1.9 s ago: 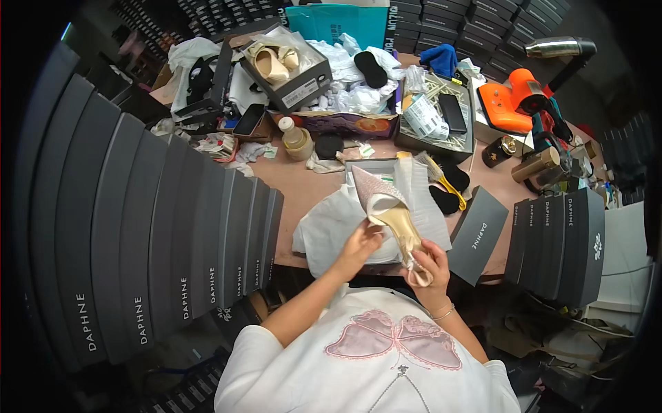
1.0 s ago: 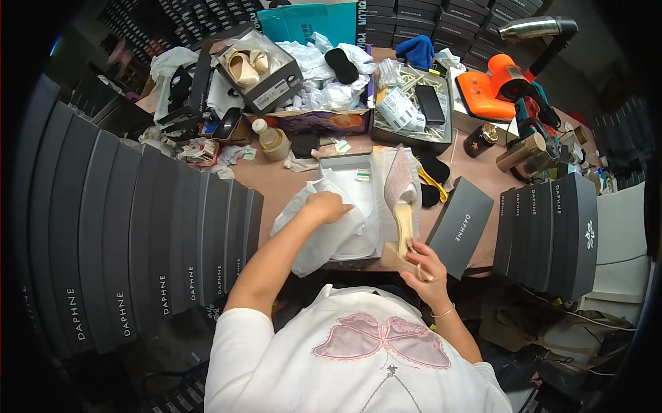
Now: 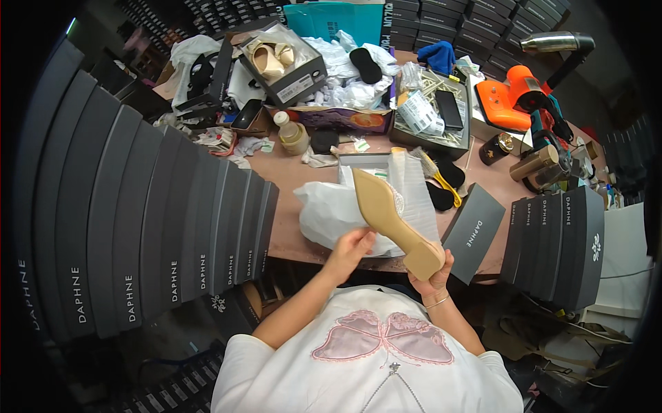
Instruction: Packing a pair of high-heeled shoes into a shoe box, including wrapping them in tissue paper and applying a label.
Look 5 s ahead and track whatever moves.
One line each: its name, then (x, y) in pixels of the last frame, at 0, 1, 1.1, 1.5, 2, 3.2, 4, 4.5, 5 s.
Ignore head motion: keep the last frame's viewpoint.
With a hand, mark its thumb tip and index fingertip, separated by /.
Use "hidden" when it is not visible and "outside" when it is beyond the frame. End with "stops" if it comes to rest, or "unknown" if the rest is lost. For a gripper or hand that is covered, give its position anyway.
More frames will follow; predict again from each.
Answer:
pink glitter high-heeled shoe: (396, 224) (388, 206) (385, 206) (368, 214) (360, 208) (370, 241) (382, 241) (375, 220) (346, 212)
white dust bag: (336, 215) (314, 187) (303, 158) (302, 184) stops
black oval sponge: (441, 197) (441, 197) (441, 197) (441, 197) (445, 173) (369, 253) (449, 181) stops
left hand: (371, 234)/(378, 234) (294, 175)/(286, 181) (310, 183)/(301, 187) (371, 228)/(381, 217) (354, 226)/(355, 206) (339, 250)/(371, 241) (357, 248)/(385, 243) (373, 250)/(374, 232) (349, 220)/(357, 211)
right hand: (451, 247)/(417, 236) (406, 274)/(418, 262) (399, 270)/(412, 262) (417, 250)/(398, 242) (446, 185)/(446, 171) (376, 262)/(366, 254) (432, 211)/(429, 202) (391, 266)/(375, 253) (379, 263)/(386, 242)

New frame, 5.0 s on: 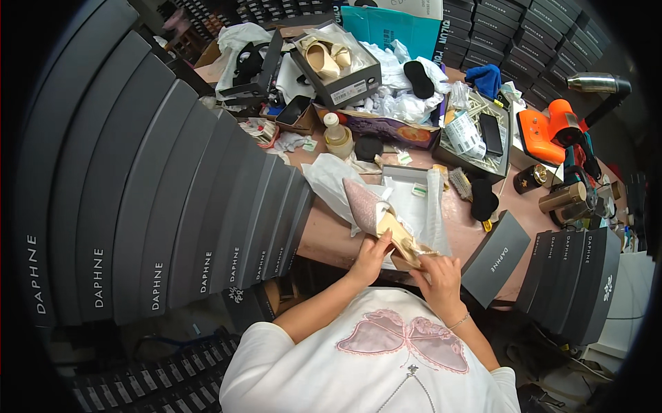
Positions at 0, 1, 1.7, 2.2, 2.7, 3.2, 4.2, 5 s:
pink glitter high-heeled shoe: (387, 224) (382, 237) (421, 228) (411, 261) (389, 236) hidden hidden hidden
white dust bag: (329, 181) (329, 181) (329, 181) (344, 183) (357, 205) (398, 202) (407, 218) hidden
white striped tissue paper: (434, 215) (434, 215) (434, 215) (434, 215) (434, 215) (434, 215) (434, 215) (413, 197)
left hand: (389, 232)/(397, 224) (392, 214)/(420, 221) (421, 237)/(411, 216) (362, 209)/(361, 202) (347, 213)/(344, 195) (387, 262)/(412, 249) (389, 199)/(372, 172) (419, 236)/(423, 217)
right hand: (411, 278)/(422, 258) (409, 299)/(420, 277) (404, 290)/(430, 249) (437, 303)/(422, 270) (424, 247)/(394, 241) (390, 235)/(390, 222) (403, 256)/(418, 228) (396, 252)/(401, 233)

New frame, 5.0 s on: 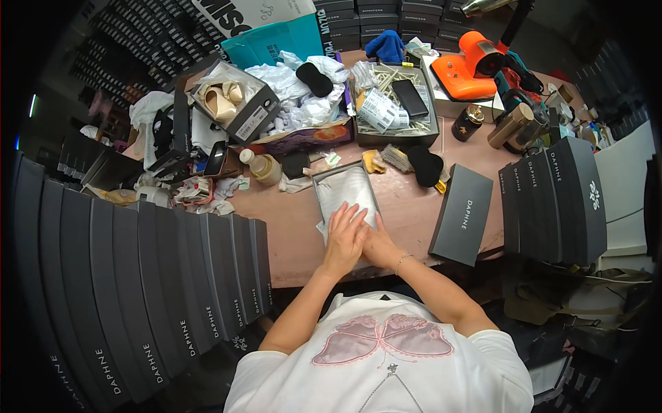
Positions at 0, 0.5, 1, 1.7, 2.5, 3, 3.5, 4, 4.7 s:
grey DAPHNE box lid: (461, 215) (461, 213) (354, 217) (509, 197) hidden hidden hidden hidden hidden
white striped tissue paper: (346, 196) (358, 214) hidden hidden hidden hidden hidden hidden hidden
grey shoe box with barcode: hidden hidden hidden hidden (245, 373) (254, 338) (258, 338) (270, 362) (313, 370)
grey box lid with white logo: hidden hidden hidden hidden (238, 368) (247, 334) (251, 335) (255, 360) (285, 364)
left hand: (366, 231)/(363, 211) (354, 236)/(347, 216) (326, 222)/(319, 217) (431, 240)/(439, 213) (306, 346)/(292, 339) (256, 358)/(267, 348) (269, 353)/(275, 354) (271, 375)/(285, 363) (281, 384)/(321, 377)
right hand: (357, 252)/(354, 232) (471, 244)/(469, 246) (388, 243)/(389, 240) (535, 255)/(540, 214) (449, 261)/(444, 245) (331, 385)/(320, 374) (337, 381)/(328, 369) (328, 383)/(311, 365) (335, 368)/(327, 336)

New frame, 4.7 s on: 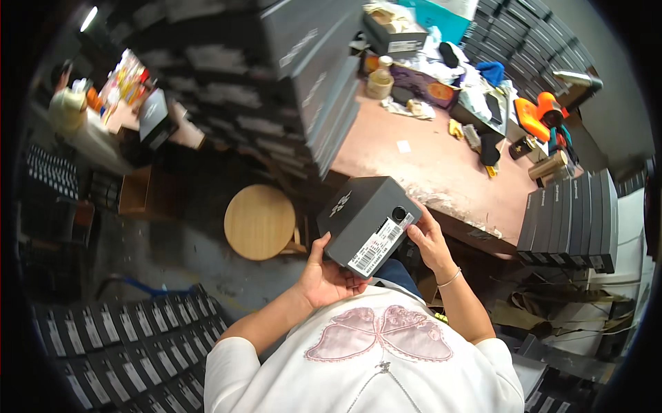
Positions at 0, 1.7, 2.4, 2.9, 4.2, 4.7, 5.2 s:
grey shoe box with barcode: (372, 229) (460, 138) stops
grey box lid with white logo: (350, 206) (456, 125) stops
roll of barcode labels: (474, 101) (476, 112) (481, 114) (488, 113) (473, 102) stops
white barcode label: hidden hidden (487, 110) (494, 111) (508, 111) (471, 143) (463, 139)
left hand: (325, 231)/(365, 251) (481, 97)/(478, 101) (482, 106)/(482, 107) (491, 105)/(484, 107) (467, 96)/(464, 89) (451, 157)/(449, 117) (453, 150)/(450, 116)
right hand: (407, 227)/(406, 199) (481, 126)/(477, 122) (491, 119)/(492, 116) (500, 118)/(501, 116) (521, 111)/(522, 111) (480, 135)/(487, 138) (470, 134)/(478, 135)

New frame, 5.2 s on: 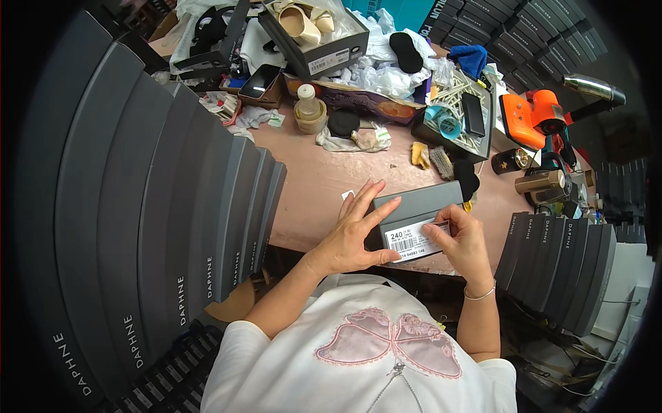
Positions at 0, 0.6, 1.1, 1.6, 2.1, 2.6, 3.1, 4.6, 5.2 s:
white barcode label: (414, 241) (412, 241) (408, 239) (410, 241) (408, 240) (411, 239) (443, 244) (417, 240) (415, 240)
right hand: (426, 228)/(439, 226) (423, 230)/(437, 227) (422, 229)/(437, 223) (430, 231)/(440, 227) (426, 227)/(437, 223) (429, 229)/(440, 227) (460, 237)/(471, 240) (434, 222)/(440, 226) (430, 225)/(436, 227)

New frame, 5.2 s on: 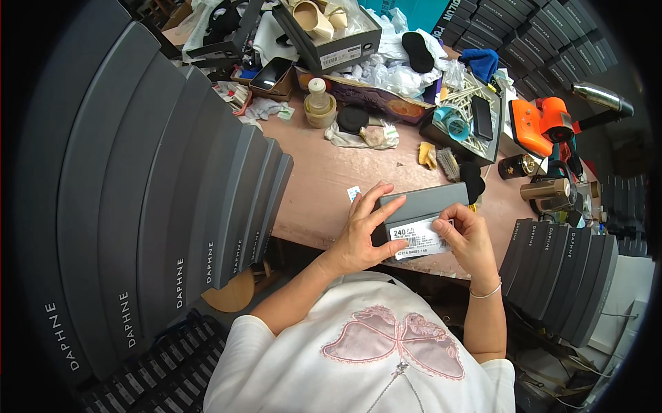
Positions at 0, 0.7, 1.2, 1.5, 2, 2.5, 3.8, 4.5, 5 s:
grey shoe box with barcode: (424, 223) (425, 222) (426, 223) (431, 229) (445, 276) (408, 233) (424, 215) stops
grey box lid with white logo: (423, 199) (427, 198) (432, 200) (444, 212) (466, 267) (417, 222) (347, 222) stops
white barcode label: (418, 237) (417, 239) (415, 236) (415, 234) (412, 274) hidden hidden hidden hidden
glitter high-heeled shoe with stuffing: hidden hidden hidden hidden hidden hidden (407, 215) (384, 268) (414, 242)
white wrapping sheet: hidden hidden hidden hidden hidden hidden (397, 202) (347, 266) (340, 236)
left hand: (402, 247)/(402, 200) (401, 248)/(402, 200) (399, 245)/(402, 199) (400, 235)/(379, 180) (408, 279)/(378, 226) (374, 222)/(371, 219) (375, 241)/(381, 235) (358, 258)/(365, 229) (306, 225)/(310, 222)
right hand: (434, 223)/(440, 226) (433, 228)/(444, 224) (426, 229)/(443, 207) (424, 231)/(468, 176) (447, 256)/(466, 220) (435, 230)/(424, 229) (413, 212)/(414, 185) (399, 269)/(384, 264) (435, 281)/(432, 245)

